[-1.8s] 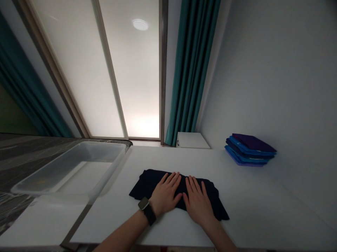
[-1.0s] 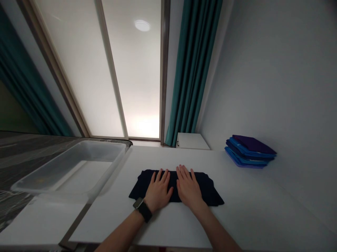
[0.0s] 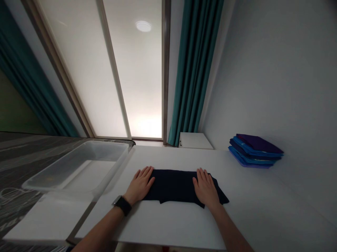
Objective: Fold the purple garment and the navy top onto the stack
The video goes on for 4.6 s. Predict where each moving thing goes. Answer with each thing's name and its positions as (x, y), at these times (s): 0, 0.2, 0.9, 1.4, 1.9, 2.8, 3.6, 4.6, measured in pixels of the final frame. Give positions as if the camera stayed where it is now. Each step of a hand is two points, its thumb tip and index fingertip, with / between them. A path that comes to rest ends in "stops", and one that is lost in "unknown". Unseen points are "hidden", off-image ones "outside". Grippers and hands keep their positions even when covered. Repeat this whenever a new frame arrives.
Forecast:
navy top: (177, 186) (177, 186) (180, 191) (180, 149) (177, 169) (175, 181) (177, 188) (178, 188)
left hand: (153, 178)/(154, 169) (154, 176)/(156, 168) (156, 176)/(156, 176) (159, 144)/(158, 144) (149, 175)/(153, 175) (145, 179)/(148, 175) (158, 172)/(160, 170) (164, 169)/(167, 169)
right hand: (194, 179)/(198, 170) (194, 178)/(194, 170) (201, 179)/(199, 179) (199, 147)/(198, 147) (207, 178)/(199, 178) (208, 189)/(205, 184) (199, 177)/(196, 173) (194, 174)/(192, 173)

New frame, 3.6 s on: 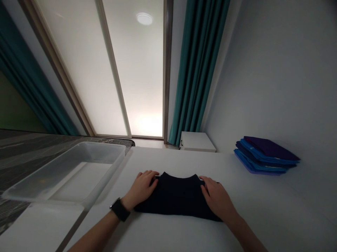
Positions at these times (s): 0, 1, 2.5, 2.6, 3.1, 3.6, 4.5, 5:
left hand: (156, 179)/(160, 177) (164, 176)/(167, 175) (164, 179)/(167, 178) (164, 179)/(166, 179) (165, 174)/(162, 181) (166, 176)/(163, 183) (165, 175)/(165, 178) (164, 175)/(167, 175)
right hand: (203, 186)/(199, 180) (197, 181)/(194, 180) (197, 186)/(193, 184) (197, 185)/(194, 184) (196, 178)/(198, 184) (196, 180)/(199, 187) (195, 179)/(194, 183) (196, 178)/(193, 178)

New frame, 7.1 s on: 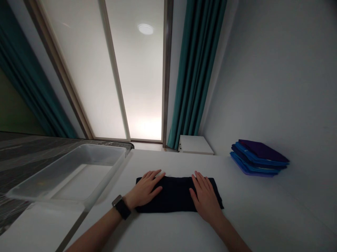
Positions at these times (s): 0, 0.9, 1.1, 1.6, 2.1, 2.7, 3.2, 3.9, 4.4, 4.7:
navy top: (177, 194) (181, 205) (181, 204) (180, 198) stops
left hand: (161, 187)/(166, 174) (164, 208)/(170, 200) (166, 212)/(171, 202) (162, 200)/(166, 189) (171, 199)/(174, 183) (164, 188)/(166, 189) (166, 195)/(167, 196) (160, 219)/(173, 211) outside/(178, 241) outside/(182, 222)
right hand: (190, 189)/(190, 176) (182, 176)/(184, 167) (174, 177)/(176, 167) (173, 173)/(172, 162) (172, 189)/(175, 175) (182, 186)/(176, 180) (175, 198)/(168, 190) (188, 230)/(181, 221) (195, 243)/(186, 239) (195, 228)/(187, 229)

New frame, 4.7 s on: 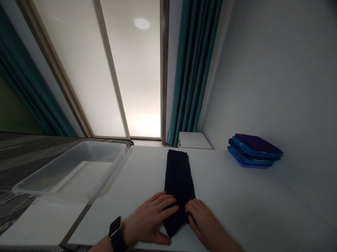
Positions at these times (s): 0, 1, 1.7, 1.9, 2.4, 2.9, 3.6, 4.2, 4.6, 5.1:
navy top: (179, 189) (180, 179) (179, 179) (179, 179) (180, 190) stops
left hand: (172, 247)/(181, 210) (170, 184)/(168, 186) (168, 184)/(171, 184) (168, 184)/(171, 185) (169, 201)/(170, 199) (168, 201)/(171, 199) (166, 202)/(171, 195) (170, 204)/(179, 189) (169, 202)/(177, 186) (166, 198)/(173, 182)
right hand: (193, 216)/(185, 216) (189, 171)/(188, 168) (187, 177)/(177, 172) (187, 177)/(178, 172) (190, 190)/(178, 184) (190, 188)/(179, 184) (189, 187)/(180, 184) (188, 225)/(179, 193) (187, 218)/(180, 193) (181, 202)/(176, 186)

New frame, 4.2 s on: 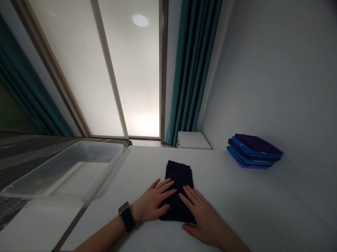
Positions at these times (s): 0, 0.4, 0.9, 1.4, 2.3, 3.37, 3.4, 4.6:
navy top: (179, 191) (178, 191) (178, 191) (178, 191) (179, 193) (177, 191) (177, 191) (179, 199)
left hand: (169, 207)/(179, 191) (169, 205)/(177, 188) (164, 201)/(172, 183) (165, 204)/(173, 187) (164, 216)/(173, 202) (167, 188)/(164, 175) (167, 188)/(164, 175) (163, 201)/(163, 194)
right hand: (188, 228)/(179, 195) (187, 221)/(179, 195) (181, 204)/(175, 187) (181, 207)/(174, 188) (195, 219)/(183, 198) (187, 181)/(189, 174) (188, 181)/(189, 176) (169, 185)/(167, 185)

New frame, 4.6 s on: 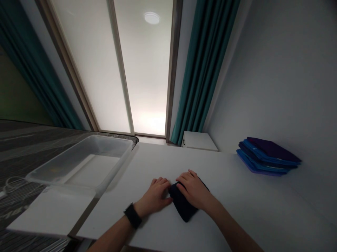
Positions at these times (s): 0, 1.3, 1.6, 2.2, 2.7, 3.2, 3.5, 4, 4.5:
navy top: (187, 198) (187, 196) (186, 196) (187, 197) (186, 199) (181, 192) (179, 187) (176, 186) (176, 185)
left hand: (170, 199)/(170, 192) (171, 211)/(177, 207) (170, 220)/(180, 211) (172, 218)/(180, 200) (174, 220)/(183, 202) (180, 205)/(177, 196) (165, 187)/(170, 184) (194, 189)/(193, 175) (195, 192)/(191, 173)
right hand: (178, 184)/(175, 184) (177, 181)/(178, 186) (176, 179)/(178, 183) (172, 182)/(172, 181) (179, 185)/(175, 174) (181, 178)/(181, 169) (194, 178)/(187, 173) (198, 180)/(191, 175) (199, 180)/(192, 175)

